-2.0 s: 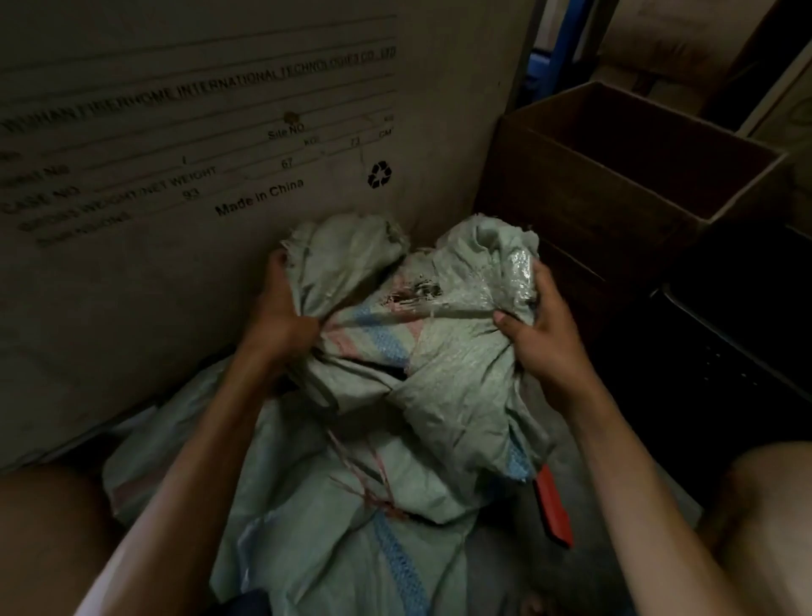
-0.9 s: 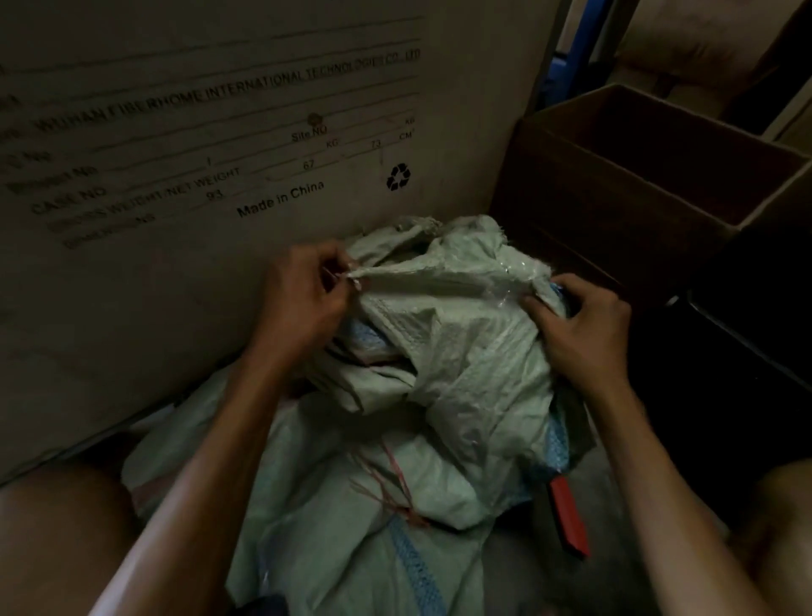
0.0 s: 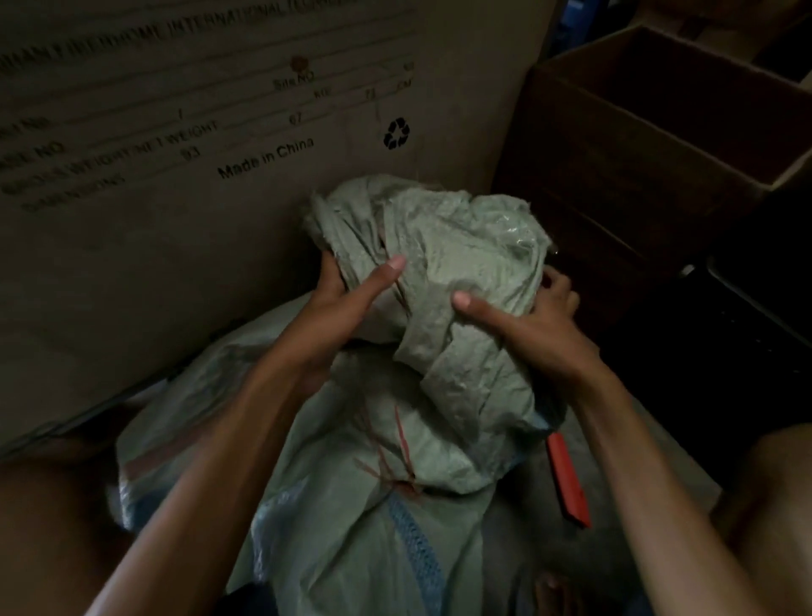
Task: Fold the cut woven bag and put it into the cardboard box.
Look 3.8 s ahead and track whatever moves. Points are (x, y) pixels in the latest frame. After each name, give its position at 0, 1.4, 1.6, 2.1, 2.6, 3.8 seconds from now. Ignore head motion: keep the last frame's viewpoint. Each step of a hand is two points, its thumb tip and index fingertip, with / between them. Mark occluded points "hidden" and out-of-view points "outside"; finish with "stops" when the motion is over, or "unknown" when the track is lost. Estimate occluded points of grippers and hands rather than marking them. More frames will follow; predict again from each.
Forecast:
green striped woven bag: (400, 375) hidden hidden hidden hidden outside

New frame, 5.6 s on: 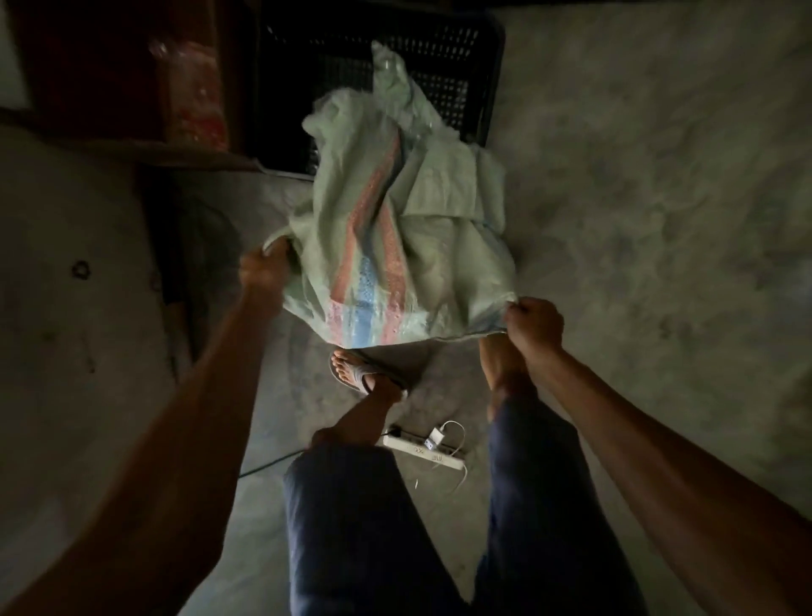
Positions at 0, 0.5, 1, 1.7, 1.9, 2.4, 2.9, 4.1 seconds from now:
green striped woven bag: (396, 229) (495, 224) (546, 88) (460, 18) outside hidden hidden hidden
right hand: (513, 304)/(507, 319) (741, 174)/(771, 213) outside outside unknown

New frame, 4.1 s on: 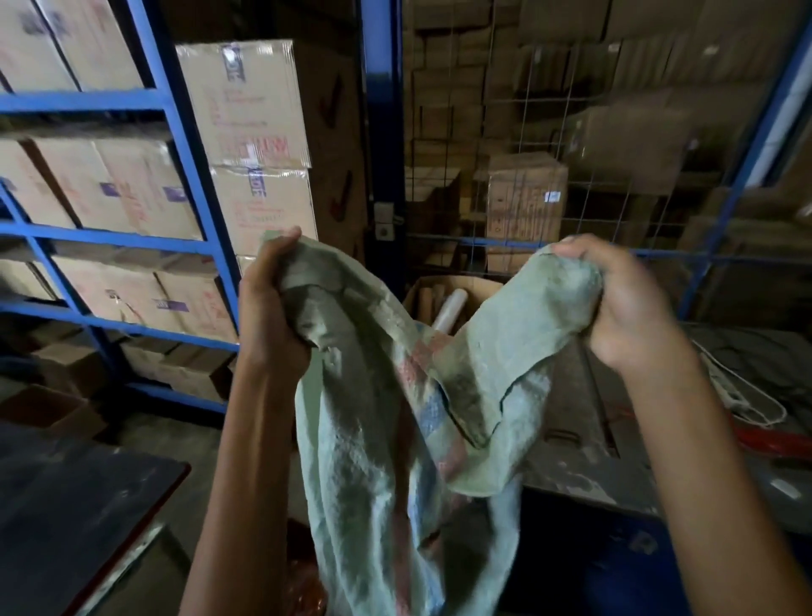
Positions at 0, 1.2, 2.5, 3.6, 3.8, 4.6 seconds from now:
green striped woven bag: (419, 419) (426, 458) (396, 502) (447, 458) (447, 441) (429, 465)
left hand: (302, 231)/(316, 240) (421, 332)/(418, 309) (389, 373)/(389, 345) (374, 359)/(379, 355) (388, 483)/(375, 416) (427, 407)/(444, 412)
right hand: (549, 246)/(543, 253) (431, 295)/(436, 272) (440, 367)/(452, 373) (447, 426)/(457, 434) (441, 385)/(448, 393) (393, 548)/(412, 488)

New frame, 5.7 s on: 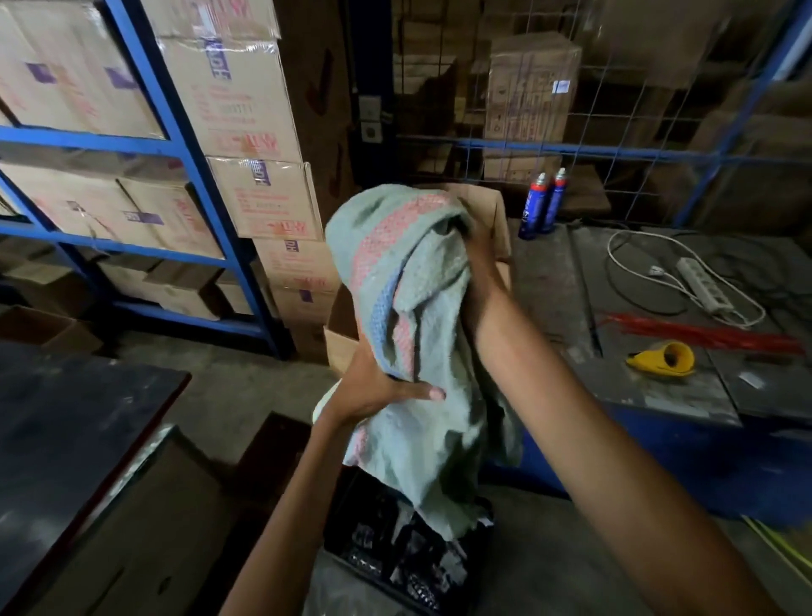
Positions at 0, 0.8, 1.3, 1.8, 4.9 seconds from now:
green striped woven bag: (416, 349) (359, 366) (404, 357) (470, 359) (274, 465)

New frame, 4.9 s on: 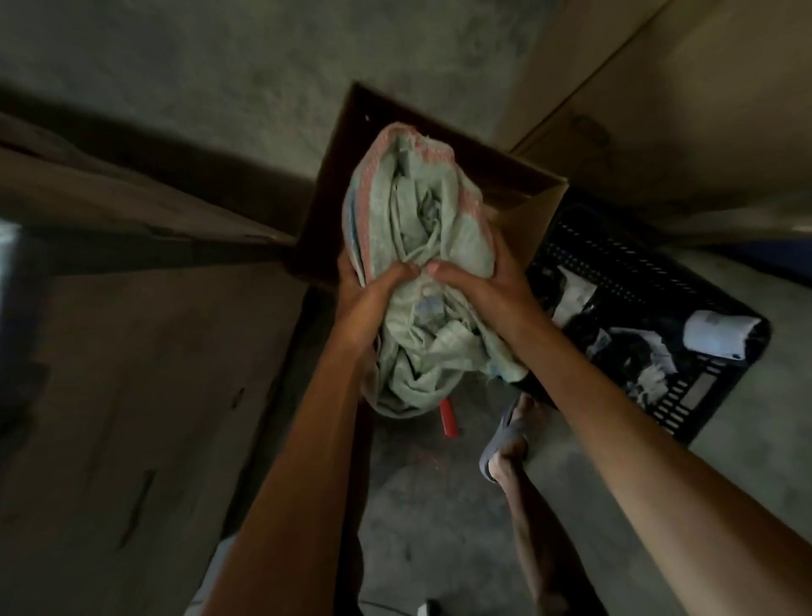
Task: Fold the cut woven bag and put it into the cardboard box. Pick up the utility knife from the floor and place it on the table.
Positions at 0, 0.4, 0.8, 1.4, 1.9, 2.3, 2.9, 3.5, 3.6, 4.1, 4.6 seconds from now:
green striped woven bag: (422, 267) (416, 230) (430, 217) stops
red utility knife: (448, 417) (448, 417) (448, 417) (448, 417) (448, 417) (448, 417) (448, 401) (452, 466) (462, 521) hidden hidden
left hand: (416, 267)/(372, 245) (412, 206)/(389, 211) (423, 186)/(408, 193) (434, 352)/(402, 325) (486, 586)/(457, 569) (429, 481)/(404, 472) (415, 449)/(379, 436) (427, 529)/(396, 516) (453, 599)/(407, 579) outside unknown
right hand: (427, 263)/(461, 212) (428, 199)/(443, 177) (458, 180)/(457, 191) (475, 373)/(469, 340) (557, 592)/(549, 551) (465, 448)/(476, 430) (441, 411)/(452, 400) (461, 484)/(470, 474) (475, 548)/(486, 530) unknown

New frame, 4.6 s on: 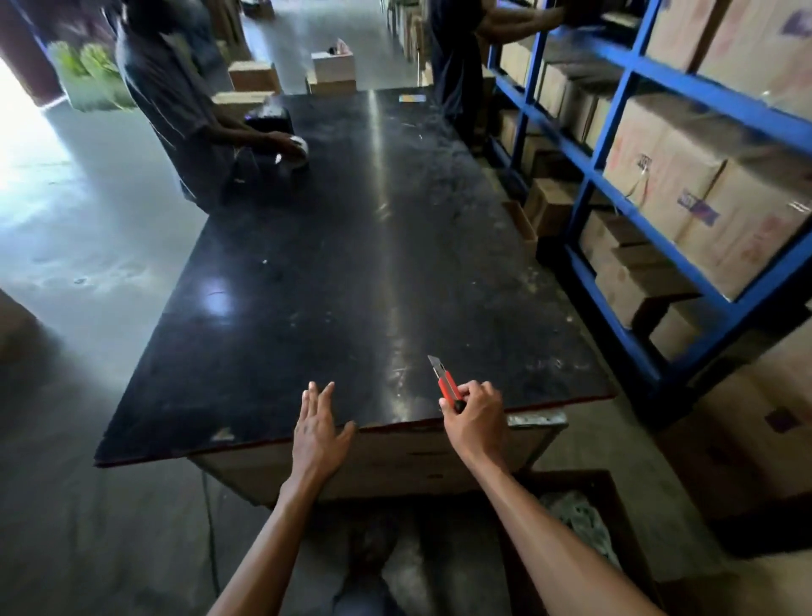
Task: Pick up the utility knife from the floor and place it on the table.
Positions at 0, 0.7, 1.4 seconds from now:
red utility knife: (448, 385) (392, 327) (393, 329)
left hand: (350, 422)/(326, 382) (337, 350)/(321, 330) (337, 351)/(323, 333)
right hand: (442, 400)/(456, 400) (387, 338)/(399, 337) (385, 341)/(399, 341)

